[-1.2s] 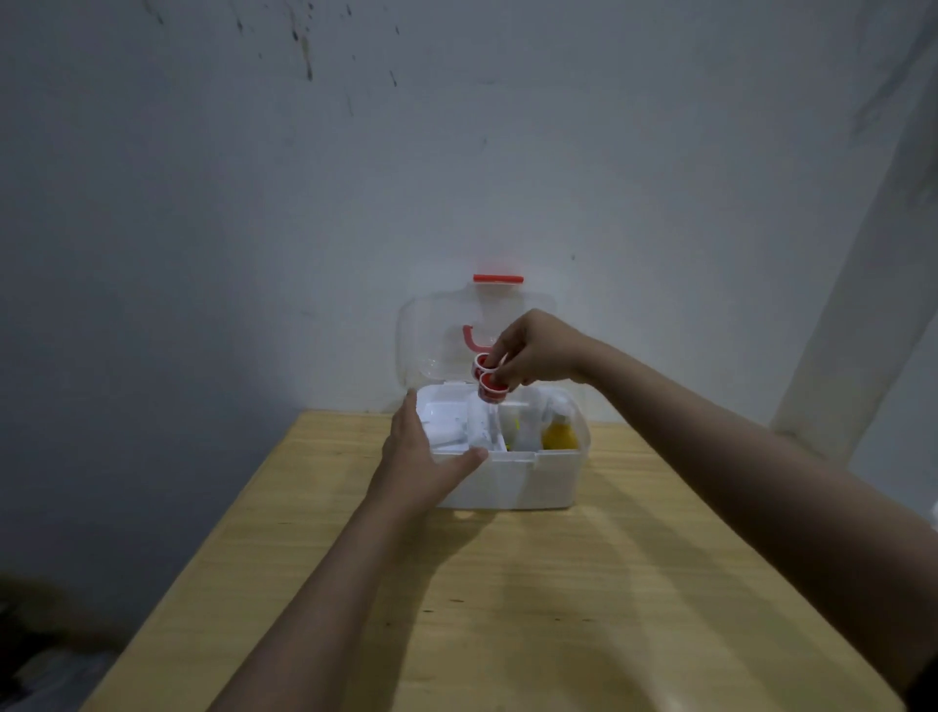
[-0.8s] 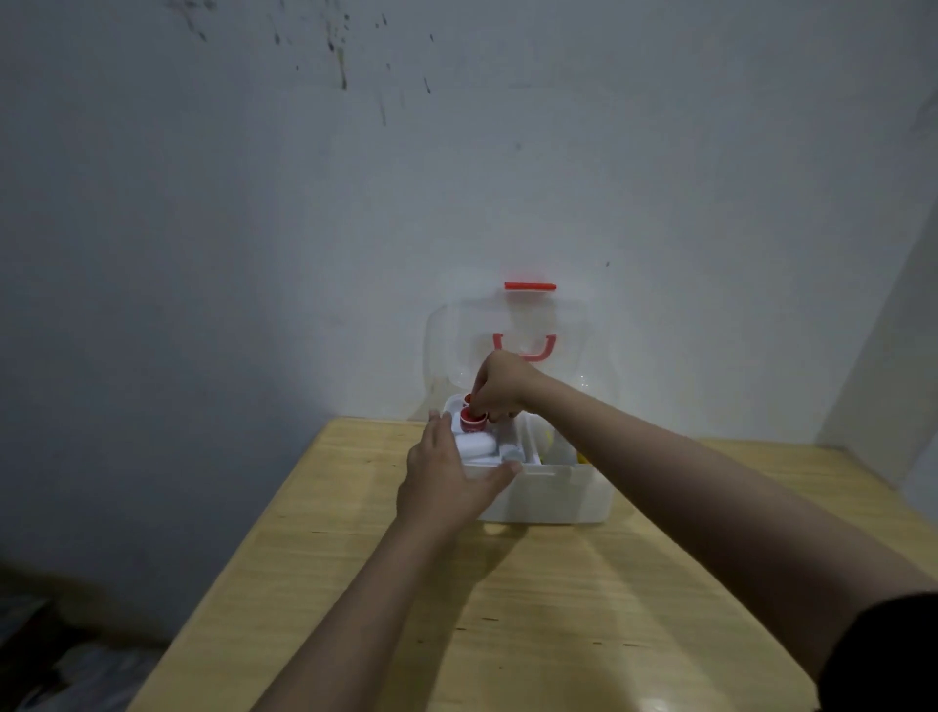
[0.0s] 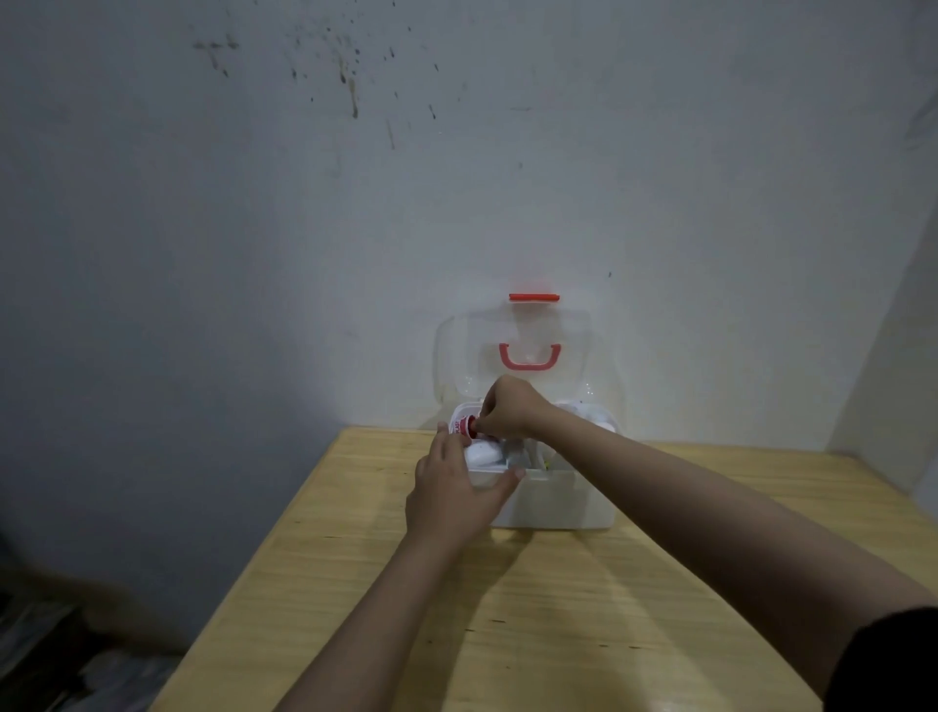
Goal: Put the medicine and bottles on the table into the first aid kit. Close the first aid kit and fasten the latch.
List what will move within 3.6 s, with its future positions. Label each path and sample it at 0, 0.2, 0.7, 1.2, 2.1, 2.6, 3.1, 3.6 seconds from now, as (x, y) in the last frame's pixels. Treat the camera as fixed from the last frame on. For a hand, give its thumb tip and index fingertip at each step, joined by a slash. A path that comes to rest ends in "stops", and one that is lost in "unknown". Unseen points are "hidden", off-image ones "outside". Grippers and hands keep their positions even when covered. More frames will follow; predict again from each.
clear first aid kit lid with red handle and latch: (525, 354) (525, 354) (525, 354) (525, 354) (533, 364) (539, 424) (538, 428) (537, 439)
left hand: (520, 468)/(470, 433) (519, 466)/(471, 433) (520, 468)/(467, 431) (518, 468)/(466, 430) (518, 465)/(452, 407) (509, 436)/(490, 408) (497, 440)/(490, 412) (495, 443)/(492, 419)
right hand: (475, 425)/(489, 430) (480, 418)/(479, 413) (474, 420)/(462, 415) (467, 416)/(466, 412) (568, 340)/(581, 334) (569, 459)/(582, 413) (566, 427)/(568, 407) (542, 476)/(556, 424)

